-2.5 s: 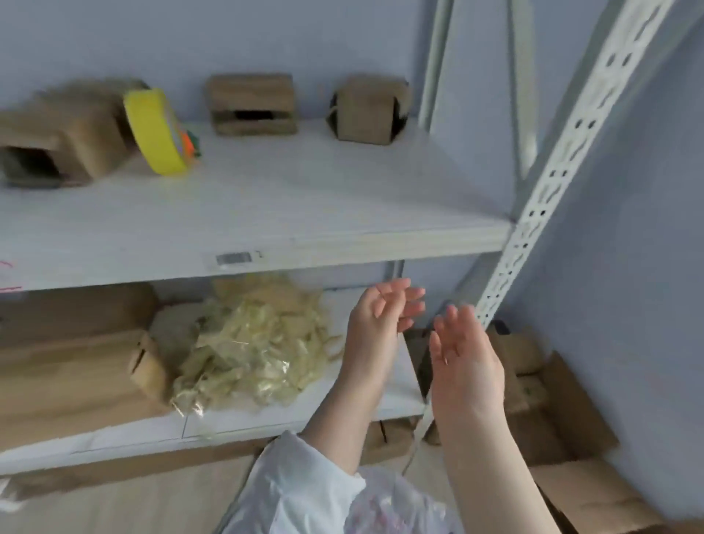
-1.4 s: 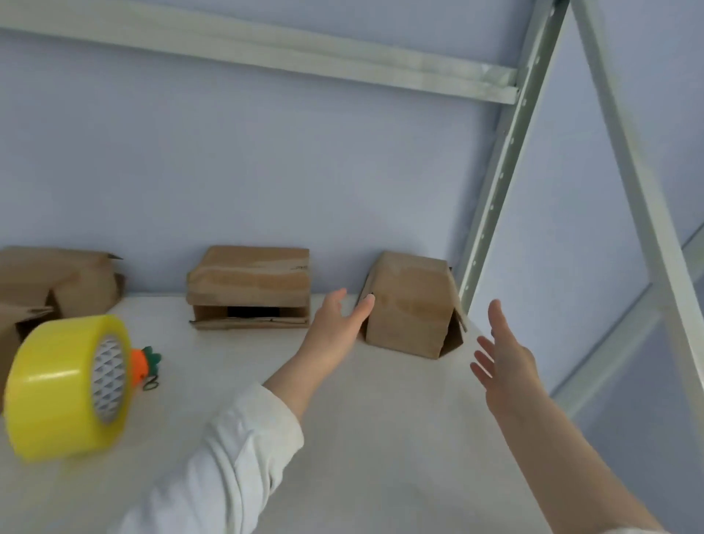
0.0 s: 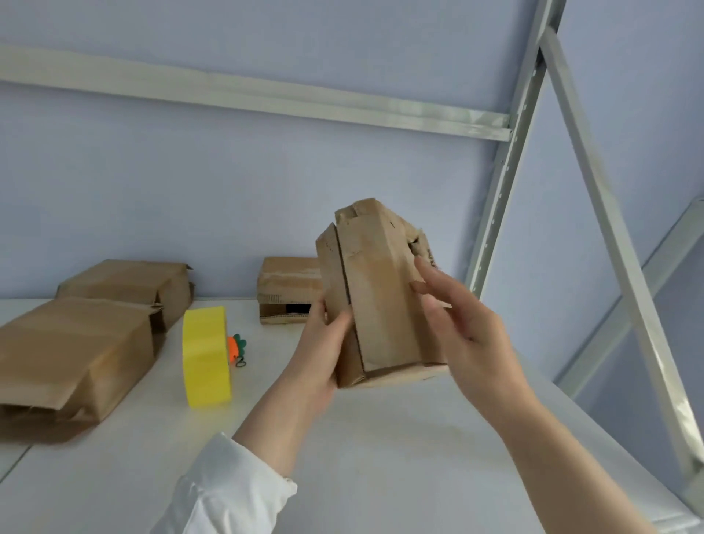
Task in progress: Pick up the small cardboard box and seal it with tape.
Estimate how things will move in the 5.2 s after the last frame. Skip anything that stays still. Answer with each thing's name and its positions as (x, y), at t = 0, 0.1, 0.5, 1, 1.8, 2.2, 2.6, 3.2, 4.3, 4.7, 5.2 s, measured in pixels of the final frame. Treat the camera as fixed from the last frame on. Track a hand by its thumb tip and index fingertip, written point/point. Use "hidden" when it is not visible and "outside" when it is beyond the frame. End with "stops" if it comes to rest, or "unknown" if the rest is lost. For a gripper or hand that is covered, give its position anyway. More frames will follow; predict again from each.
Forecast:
small cardboard box with a torn hole: (383, 295) (388, 301) (420, 330) (364, 382) (346, 391) stops
yellow roll of packing tape: (207, 356) (207, 356) (207, 356) (207, 356) (214, 361) (195, 413) (201, 435) (199, 432) (204, 401) (329, 416) (388, 342)
orange carrot-shaped cutter: (234, 349) (234, 349) (234, 349) (234, 349) (232, 345) (230, 343) (240, 341) (231, 334) (445, 384) (438, 412) (438, 412)
left hand: (366, 294)/(356, 282) (353, 299)/(363, 292) (348, 295)/(377, 300) (312, 352)/(335, 342) (221, 316)/(224, 301) (204, 432)/(207, 427) (188, 374)/(184, 349) (197, 348)/(199, 365) (192, 281)/(189, 294) (313, 295)/(322, 312) (372, 250)/(371, 271)
right hand: (409, 298)/(409, 263) (405, 305)/(410, 262) (436, 317)/(453, 283) (394, 358)/(402, 331) (281, 288)/(294, 272) (193, 336)/(218, 311) (196, 368)/(195, 324) (191, 346)/(191, 317) (434, 363)/(449, 370) (447, 352)/(439, 352) (391, 400)/(365, 359)

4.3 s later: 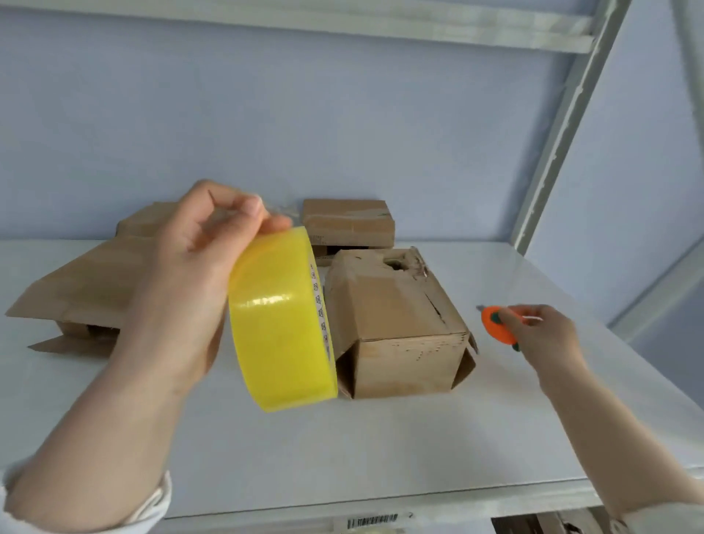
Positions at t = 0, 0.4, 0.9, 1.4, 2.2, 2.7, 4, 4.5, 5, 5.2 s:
small cardboard box with a torn hole: (396, 322) (396, 322) (396, 322) (396, 322) (396, 322) (396, 322) (396, 322) (398, 321) (416, 318) (419, 327)
yellow roll of packing tape: (283, 319) (407, 342) (470, 269) (442, 238) (462, 224) (438, 248) (446, 261) (543, 385) (515, 234) (531, 179)
orange carrot-shaped cutter: (502, 325) (500, 348) stops
left hand: (267, 198)/(264, 212) (386, 219)/(395, 237) (443, 176)/(440, 199) (433, 166)/(431, 184) (408, 187)/(416, 193) (387, 242)/(389, 242) (393, 248)/(383, 254) (405, 240)/(397, 250) (429, 273)/(440, 269) (430, 272)/(441, 267)
right hand: (490, 304)/(506, 312) (514, 290)/(501, 292) (484, 321)/(439, 287) (416, 250)/(420, 250) (453, 204)/(447, 227) (433, 179)/(426, 218) (451, 195)/(419, 243) unknown

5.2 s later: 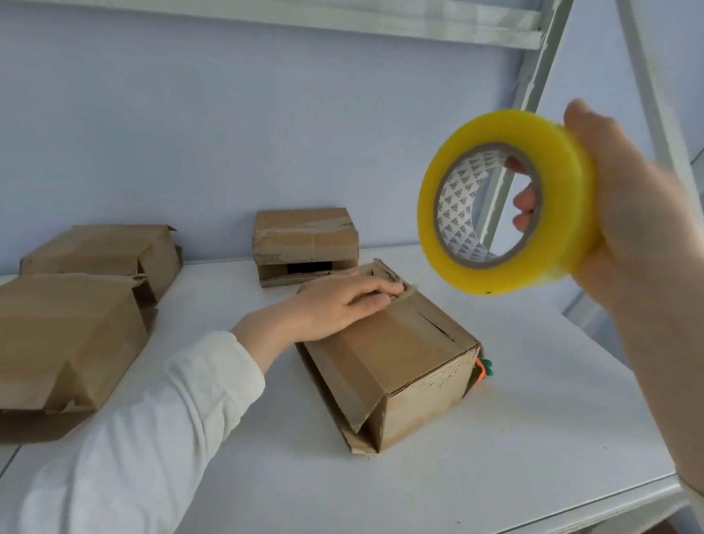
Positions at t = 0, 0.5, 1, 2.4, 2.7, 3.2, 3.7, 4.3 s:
small cardboard box with a torn hole: (388, 358) (388, 359) (388, 359) (388, 354) (380, 352) (385, 351) (380, 345) (370, 330)
yellow roll of packing tape: (506, 203) (463, 181) (430, 237) (463, 287) (507, 354) (529, 443) (492, 455) (442, 424)
left hand: (396, 295)/(407, 285) (377, 211)/(388, 251) (365, 234)/(365, 228) (367, 260)/(338, 277) (368, 259)/(335, 272) (369, 259)/(346, 278) (373, 253)/(348, 275) (415, 275)/(406, 251)
right hand: (561, 97)/(518, 150) (529, 87)/(471, 143) (459, 159)/(433, 209) (506, 216)/(458, 273) unknown

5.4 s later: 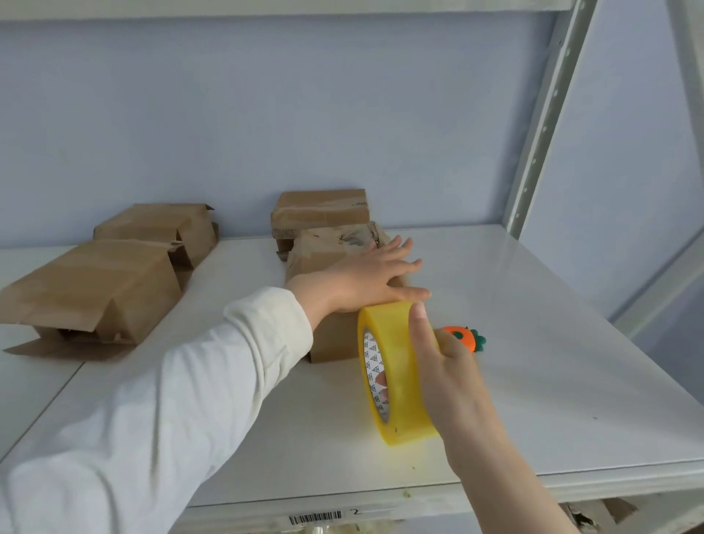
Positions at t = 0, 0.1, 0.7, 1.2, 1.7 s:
yellow roll of packing tape: (399, 372) (397, 374) (388, 395) (396, 389) (410, 345)
left hand: (425, 291)/(423, 255) (426, 297)/(424, 260) (424, 271)/(417, 235) (377, 290)/(376, 286) (374, 275)/(388, 252)
right hand: (414, 294)/(394, 337) (397, 317)/(380, 350) (381, 343)/(368, 380) (387, 337)/(368, 360) (388, 309)/(383, 321)

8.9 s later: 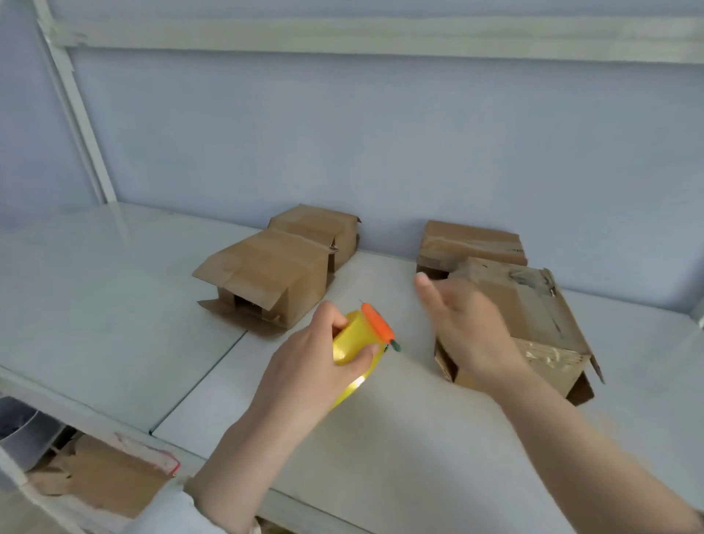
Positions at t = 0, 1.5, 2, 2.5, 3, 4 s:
small cardboard box with a torn hole: (519, 328) (584, 406) (598, 401) stops
yellow roll of packing tape: (354, 352) (318, 366) stops
orange carrot-shaped cutter: (378, 325) (385, 353) stops
left hand: (376, 337)/(346, 324) (556, 332)/(549, 296) (554, 318)/(542, 291) (546, 304)/(524, 279) (529, 311)/(507, 288) (551, 326)/(512, 284)
right hand: (415, 273)/(413, 317) (559, 333)/(550, 297) (559, 329)/(547, 293) (582, 320)/(570, 283) (545, 334)/(541, 294) (602, 323)/(601, 287)

